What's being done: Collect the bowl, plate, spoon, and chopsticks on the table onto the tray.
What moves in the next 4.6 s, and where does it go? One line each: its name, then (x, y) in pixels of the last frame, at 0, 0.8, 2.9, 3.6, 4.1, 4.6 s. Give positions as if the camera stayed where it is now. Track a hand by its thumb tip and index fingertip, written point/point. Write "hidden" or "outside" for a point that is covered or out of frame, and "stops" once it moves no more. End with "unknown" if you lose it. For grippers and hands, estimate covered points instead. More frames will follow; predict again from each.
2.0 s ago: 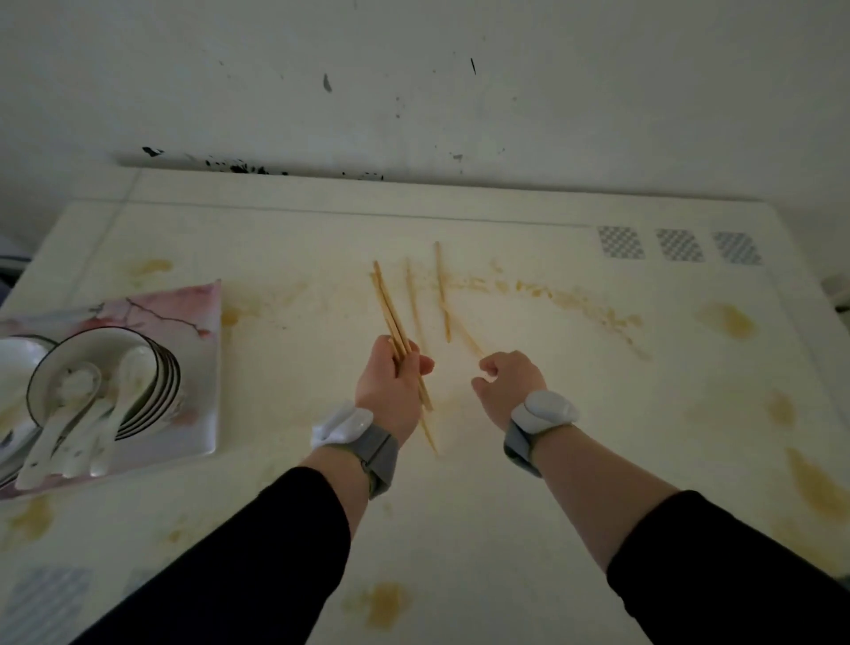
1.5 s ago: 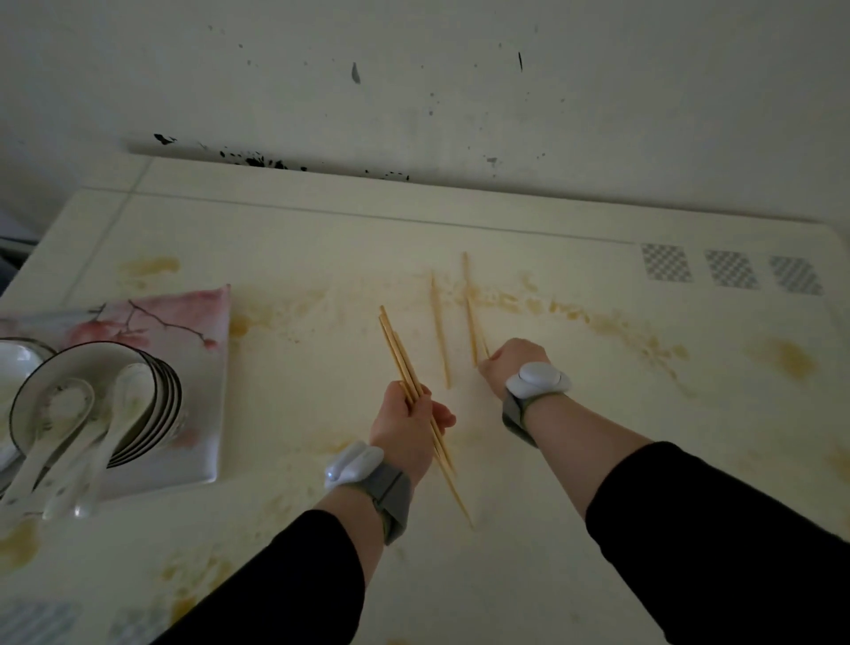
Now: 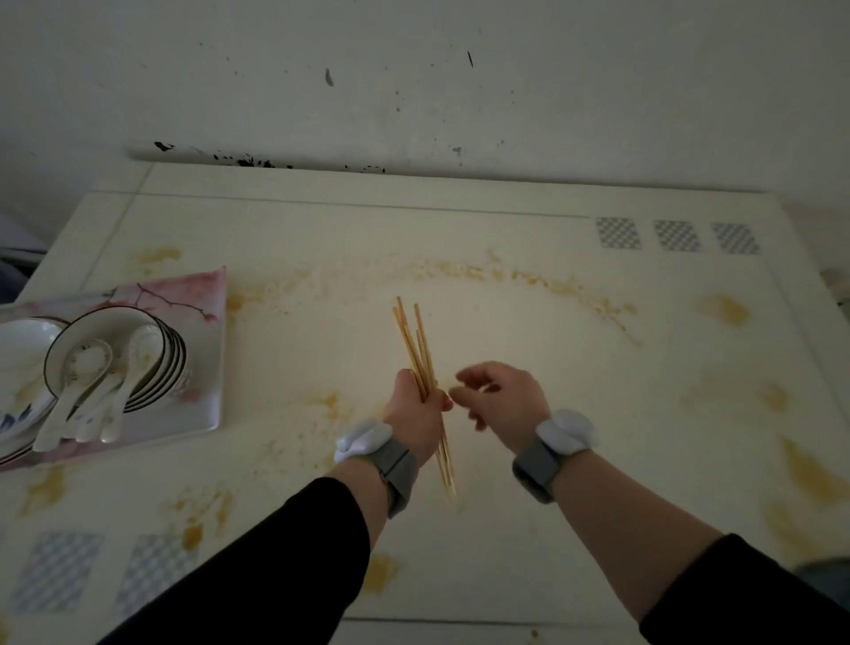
bundle of wooden chopsticks: (426, 390) (436, 393) (107, 392) (71, 428) stops
left hand: (433, 388)/(432, 388) (436, 418)/(435, 412) (115, 455)/(125, 460) (56, 452)/(81, 432) (202, 503)/(195, 525) (524, 545)/(515, 517)
right hand: (452, 389)/(458, 378) (426, 402)/(432, 389) (53, 399)/(51, 393) (59, 416)/(60, 408) (253, 480)/(252, 466) (568, 548)/(553, 531)

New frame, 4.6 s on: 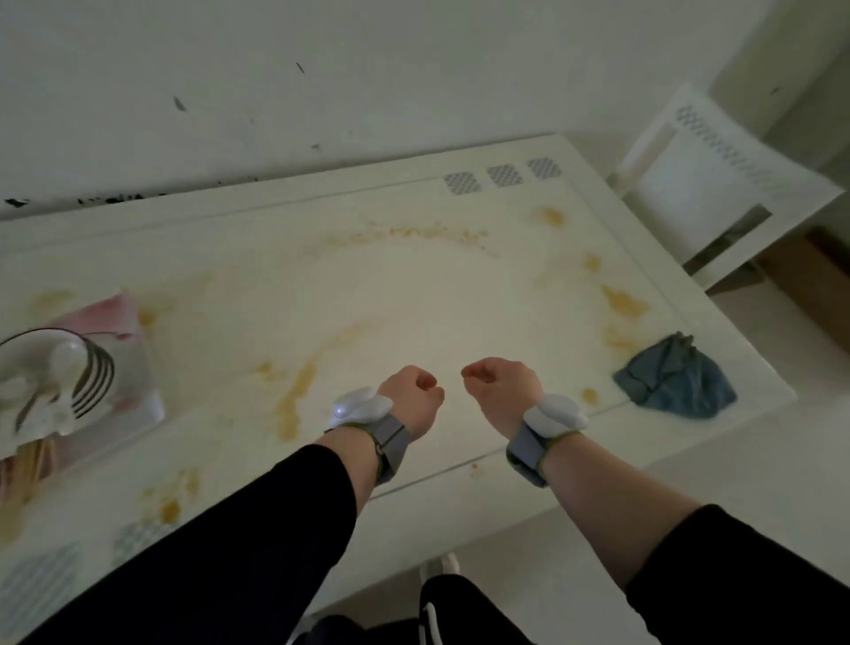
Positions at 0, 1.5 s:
left hand: (438, 382)/(431, 375) outside
right hand: (469, 376)/(458, 373) (147, 400)/(169, 386)

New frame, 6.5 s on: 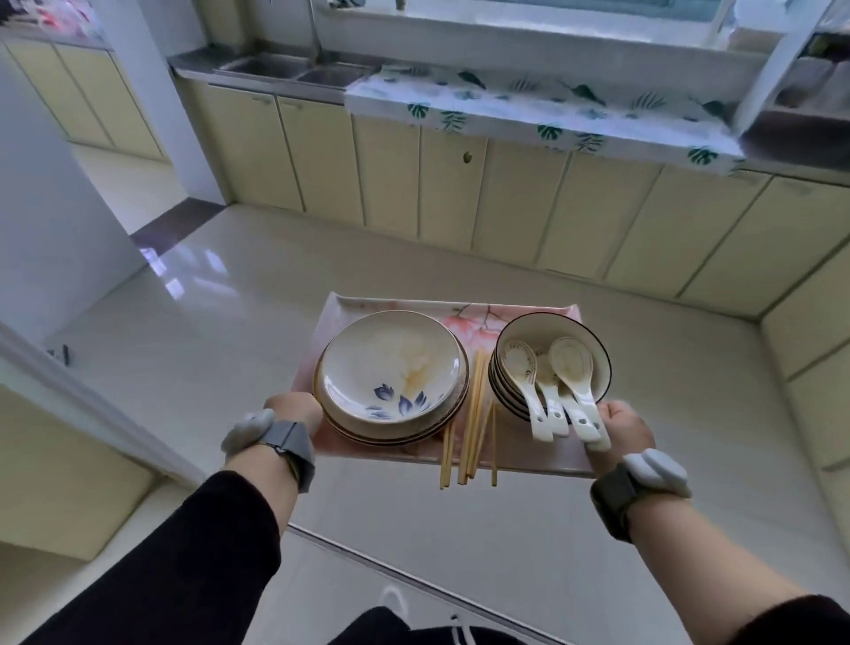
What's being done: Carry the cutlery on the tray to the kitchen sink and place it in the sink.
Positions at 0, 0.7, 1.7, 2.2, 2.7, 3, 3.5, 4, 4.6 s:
bundle of wooden chopsticks: (470, 419) (433, 202) (406, 97) (394, 81) (399, 82) (405, 86) stops
pink floral tray: (449, 386) (424, 194) (401, 97) (392, 81) (397, 82) stops
stack of plates with blue flower pattern: (392, 374) (388, 182) (379, 87) (372, 70) (380, 72) (387, 76) stops
stack of dark-rimmed white bowls: (551, 366) (478, 166) (434, 73) (420, 62) (422, 66) (427, 71) stops
pair of white ceramic spoons: (530, 386) (462, 161) (421, 66) (407, 54) (411, 58) stops
pair of white ceramic spoons: (579, 384) (496, 181) (445, 84) (430, 72) (431, 76) (435, 81) (436, 88) (432, 83) (428, 72)
left hand: (305, 408)/(301, 411) (339, 189)/(337, 194) (345, 91)/(346, 98) (344, 73)/(342, 80) (354, 78)/(352, 86) (359, 82)/(357, 91) (362, 89)/(359, 97) (364, 83)/(363, 89) (407, 62)/(403, 61)
right hand: (596, 401)/(592, 424) (509, 194)/(504, 206) (453, 91)/(449, 97) (437, 81)/(432, 85) (436, 79)/(431, 81) (439, 83)/(436, 88) (439, 88)/(436, 91) (434, 81)/(433, 87) (427, 67)/(421, 77)

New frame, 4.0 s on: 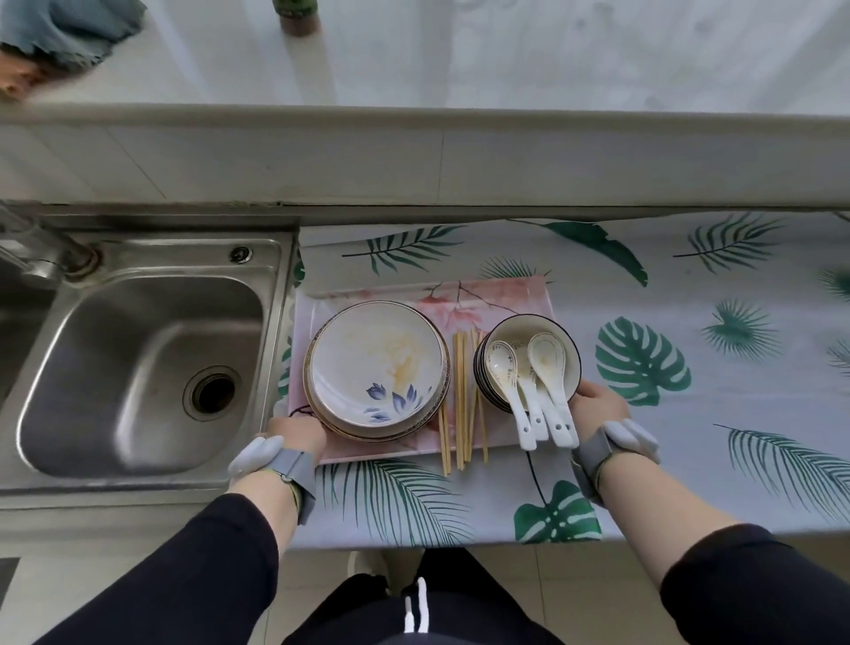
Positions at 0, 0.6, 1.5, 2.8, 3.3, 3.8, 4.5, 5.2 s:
bundle of wooden chopsticks: (464, 400) (464, 400) (464, 400) (464, 400) (464, 400) (464, 400) (452, 385) (460, 394)
pair of white ceramic spoons: (511, 388) (511, 388) (403, 318) hidden hidden hidden (200, 429) (200, 429)
pair of white ceramic spoons: (552, 380) (553, 381) (449, 310) hidden hidden (248, 390) stops
left hand: (305, 424)/(304, 421) (493, 413)/(492, 445) (421, 354)/(424, 391) unknown
right hand: (566, 389)/(557, 395) (563, 392)/(545, 423) (448, 358)/(455, 389) unknown

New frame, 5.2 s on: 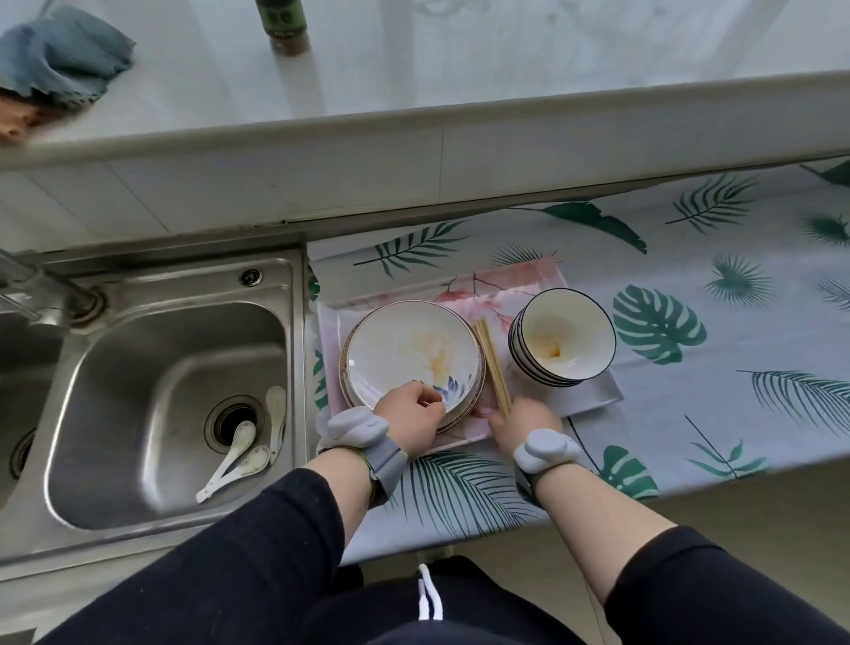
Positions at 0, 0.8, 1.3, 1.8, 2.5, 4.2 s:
bundle of wooden chopsticks: (497, 379) (280, 348) (152, 400) (179, 433) (190, 440) (190, 440)
stack of plates with blue flower pattern: (413, 363) (413, 363) (413, 363) (413, 363) (413, 363) (393, 367)
left hand: (434, 397)/(438, 391) (284, 339)/(311, 375) (154, 409)/(155, 410) (179, 460)/(186, 461) (223, 401)/(226, 391) (330, 397)/(328, 396)
right hand: (487, 405)/(509, 419) (286, 387)/(304, 399) (178, 430)/(205, 415) (223, 433)/(236, 430) (241, 388)/(252, 383) (454, 371)/(454, 373)

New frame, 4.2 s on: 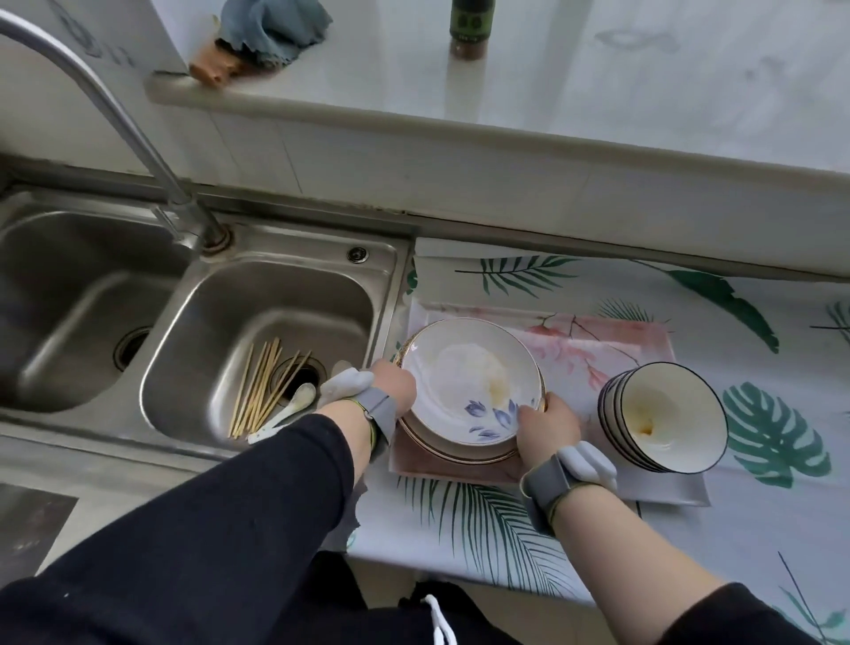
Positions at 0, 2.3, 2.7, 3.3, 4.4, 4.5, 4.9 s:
stack of plates with blue flower pattern: (470, 386) (148, 330) (134, 325) stops
right hand: (529, 410)/(527, 412) (144, 311)/(163, 315) (134, 312)/(132, 315) (101, 298)/(116, 283) (497, 397)/(497, 393) (527, 396)/(516, 407) (602, 403)/(580, 417)

